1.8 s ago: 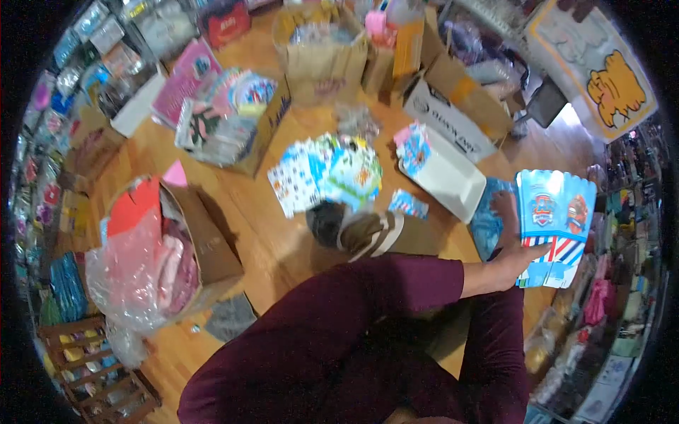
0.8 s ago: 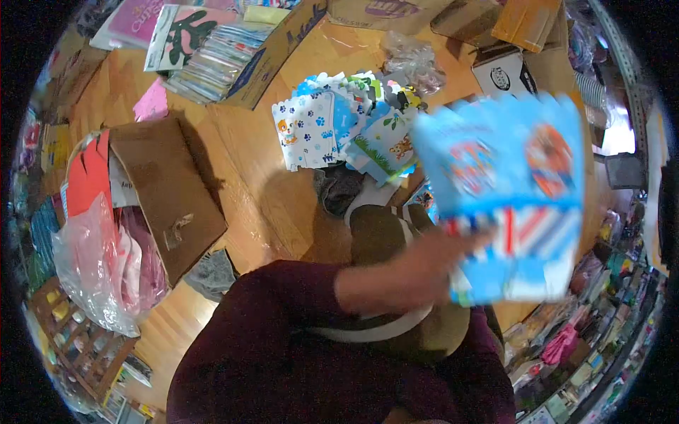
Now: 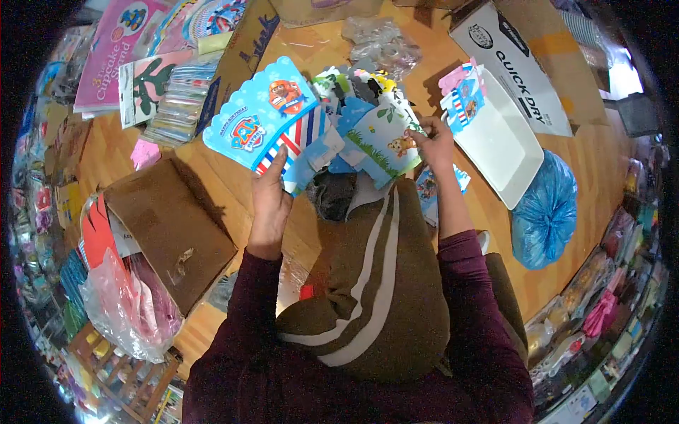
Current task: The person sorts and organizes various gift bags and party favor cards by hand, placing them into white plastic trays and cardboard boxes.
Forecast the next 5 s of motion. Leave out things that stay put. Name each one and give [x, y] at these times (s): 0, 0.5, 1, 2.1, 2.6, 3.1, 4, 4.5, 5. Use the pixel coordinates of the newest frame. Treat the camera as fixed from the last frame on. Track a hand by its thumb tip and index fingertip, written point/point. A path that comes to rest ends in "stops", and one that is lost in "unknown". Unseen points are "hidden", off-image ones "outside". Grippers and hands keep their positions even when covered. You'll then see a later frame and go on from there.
blue Paw Patrol popcorn box stack: [272, 127] [282, 125] [292, 125] [289, 124] [290, 125] [290, 124] [290, 123] [298, 121] [296, 123]
jungle print favor box: [384, 139] [411, 161] [456, 210] [446, 189] [461, 187] [461, 187] [461, 187] hidden hidden
pink and blue Paw Patrol gable boxes: [465, 99] [465, 99] [465, 99] [465, 99] [468, 92] [472, 95] [514, 159] [447, 190] [445, 188]
left hand: [283, 148]/[279, 137] [289, 146]/[291, 137] [293, 144]/[297, 137] [288, 144]/[294, 135] [287, 142]/[298, 136] [289, 142]/[298, 135] [288, 141]/[296, 134] [295, 142]/[304, 136] [294, 143]/[304, 135]
right hand: [410, 134]/[420, 123] [438, 171]/[439, 170] [476, 205]/[479, 196] [450, 192]/[478, 192] [442, 109]/[472, 107] [440, 103]/[467, 104] [510, 190]/[512, 182] [451, 215]/[451, 211] [452, 197]/[462, 202]

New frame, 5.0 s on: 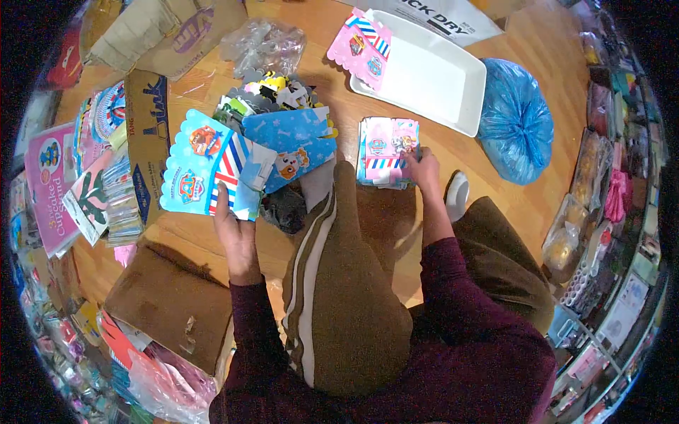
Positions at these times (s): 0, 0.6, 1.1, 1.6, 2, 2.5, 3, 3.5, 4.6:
blue Paw Patrol popcorn box stack: [214, 167] [212, 167] [210, 169] [211, 167] [213, 166] [212, 168] [213, 167] [212, 165] [235, 146]
pink and blue Paw Patrol gable boxes: [388, 151] [366, 160] stops
pink Paw Patrol popcorn box: [361, 48] [367, 45] [399, 49] [403, 59] [389, 52] [327, 74] [397, 97] [371, 54] [423, 58]
left hand: [221, 187]/[228, 174] [218, 186]/[225, 172] [216, 187]/[224, 174] [218, 186]/[225, 174] [220, 185]/[226, 172] [217, 187]/[224, 172] [217, 187]/[225, 173] [219, 186]/[227, 173] [250, 175]/[244, 168]
right hand: [408, 153]/[422, 152] [325, 61]/[350, 32] [412, 67]/[424, 48] [424, 74]/[437, 71] [407, 49]/[410, 58] [355, 81]/[357, 74] [440, 112]/[438, 112] [373, 61]/[381, 55] [439, 67]/[441, 59]

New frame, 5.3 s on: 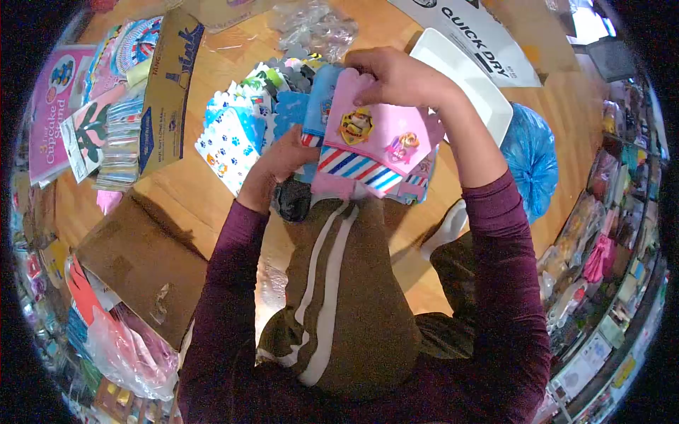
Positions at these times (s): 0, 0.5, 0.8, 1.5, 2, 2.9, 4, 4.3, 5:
blue Paw Patrol popcorn box stack: [319, 108] [301, 132] [313, 129] [316, 116] [361, 77] [408, 43] [401, 61] [405, 67] [381, 67]
pink Paw Patrol popcorn box: [373, 138] [342, 156] [350, 154] [371, 135] [466, 85] [396, 38] [383, 53] [387, 52] [350, 60]
blue puppy popcorn box: [291, 114] [291, 114] [291, 114] [291, 114] [291, 114] [291, 114] [291, 114] [291, 114] [269, 148]
left hand: [321, 150]/[317, 134] [331, 171]/[330, 146] [332, 155]/[341, 140] [354, 140]/[348, 129] [376, 122]/[375, 104] [348, 140]/[359, 136] [215, 163]/[204, 166] [219, 155]/[211, 160] [227, 151]/[217, 159]
right hand: [364, 105]/[351, 80] [347, 108]/[357, 81] [355, 108]/[371, 92] [402, 134]/[418, 115] [471, 93]/[492, 86] [378, 66]/[420, 58] [398, 89]/[422, 86] [420, 88]/[434, 91] [321, 131]/[320, 94]

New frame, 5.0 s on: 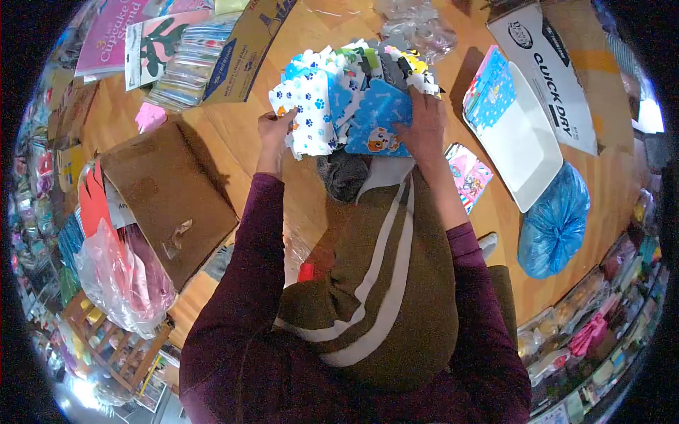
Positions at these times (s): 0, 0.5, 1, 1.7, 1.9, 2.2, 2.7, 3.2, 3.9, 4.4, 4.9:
blue puppy popcorn box: [382, 120] [390, 144] [408, 153] [418, 157] [427, 155] [432, 152] [453, 121] [412, 106] [444, 93] hidden hidden
white paw-print popcorn box: [301, 113] [296, 109] [297, 109] [288, 112] [264, 110] [235, 125] [256, 105] [269, 97] [363, 104] [350, 95] [369, 112]
white and blue puppy gable box: hidden hidden hidden hidden hidden [253, 131] [304, 107] [321, 103] [408, 132] [402, 133] [452, 134]
left hand: [295, 110]/[281, 114] [331, 113]/[287, 96] [328, 113]/[292, 89] [322, 110]/[293, 74] [277, 113]/[256, 92] [245, 130]/[242, 124] [276, 109]/[268, 92] [298, 105]/[289, 87] [364, 98]/[365, 99] [354, 104]/[344, 88] [328, 92]/[314, 73]
right hand: [401, 124]/[414, 89] [420, 154]/[422, 139] [433, 165]/[441, 168] [441, 170]/[449, 171] [447, 170]/[453, 173] [454, 166]/[458, 169] [477, 143]/[476, 135] [435, 117]/[433, 111] [445, 131]/[434, 122] [452, 135]/[434, 124] [476, 154]/[477, 147]

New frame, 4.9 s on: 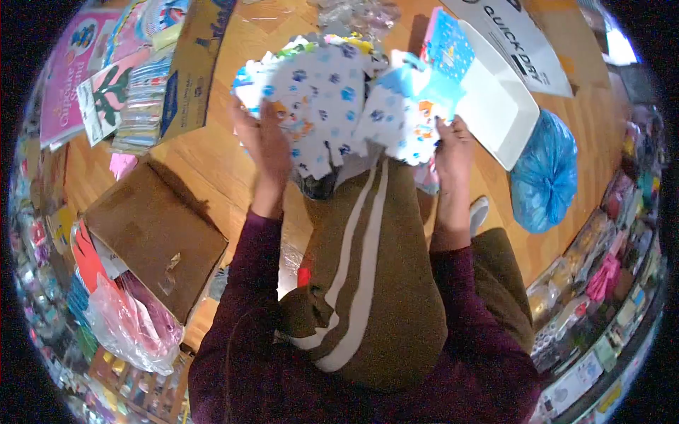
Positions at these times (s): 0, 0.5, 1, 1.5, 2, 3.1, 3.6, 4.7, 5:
white paw-print popcorn box: [313, 108] [298, 108] [324, 114] [393, 113] [441, 131] [434, 125] [410, 87] [426, 89] hidden
white and blue puppy gable box: [408, 108] [475, 169] [442, 158] hidden hidden hidden [447, 149] stops
blue puppy popcorn box: [249, 118] [249, 118] [249, 118] [249, 118] [258, 111] [195, 134] [321, 95] [363, 103] [374, 104]
left hand: [267, 101]/[249, 86] [244, 105]/[236, 95] [272, 103]/[263, 93] [359, 87]/[346, 67] [293, 131]/[248, 110] [176, 154]/[185, 142] [273, 100]/[282, 88] [332, 112]/[311, 81] [340, 114]/[315, 75]
right hand: [441, 123]/[440, 115] [490, 174]/[492, 168] [459, 159]/[465, 159] [424, 115]/[429, 95] [459, 142]/[463, 127] [451, 131]/[455, 118] [415, 87]/[416, 75] [402, 105]/[400, 94] [406, 111]/[407, 97]

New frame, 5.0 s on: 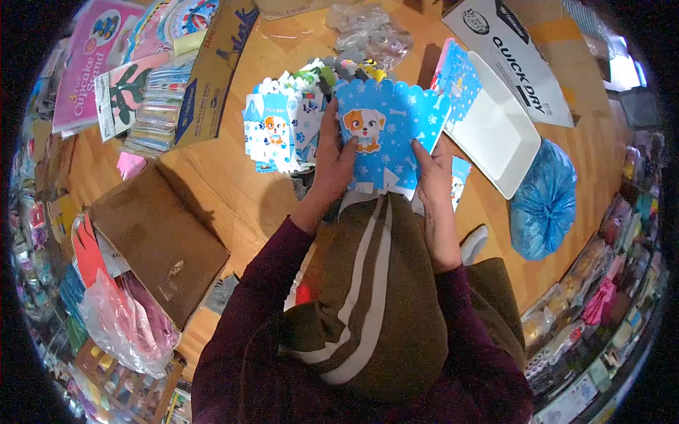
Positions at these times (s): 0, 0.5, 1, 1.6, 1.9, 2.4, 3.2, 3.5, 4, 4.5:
blue puppy popcorn box: [388, 135] [511, 118] [472, 79] [466, 85] [464, 94] stops
white and blue puppy gable box bunch: [269, 131] [269, 131] [269, 131] [269, 131] [269, 131] [270, 121] [306, 114] [349, 116] [369, 123] [404, 147]
left hand: [353, 140]/[332, 100] [351, 143]/[338, 117] [341, 143]/[336, 123] [326, 145]/[321, 128] [286, 153]/[273, 140] [279, 135]/[240, 120] [275, 118]/[274, 102] [309, 116]/[310, 100] [335, 126]/[335, 112] [347, 143]/[330, 113]
right hand: [415, 142]/[417, 128] [520, 122]/[528, 120] [454, 93]/[475, 95] [445, 99]/[467, 99] [461, 118]/[476, 119] [446, 163]/[454, 158] [413, 133]/[408, 126] [402, 135]/[393, 125] [419, 133]/[411, 119] [423, 167]/[424, 153]

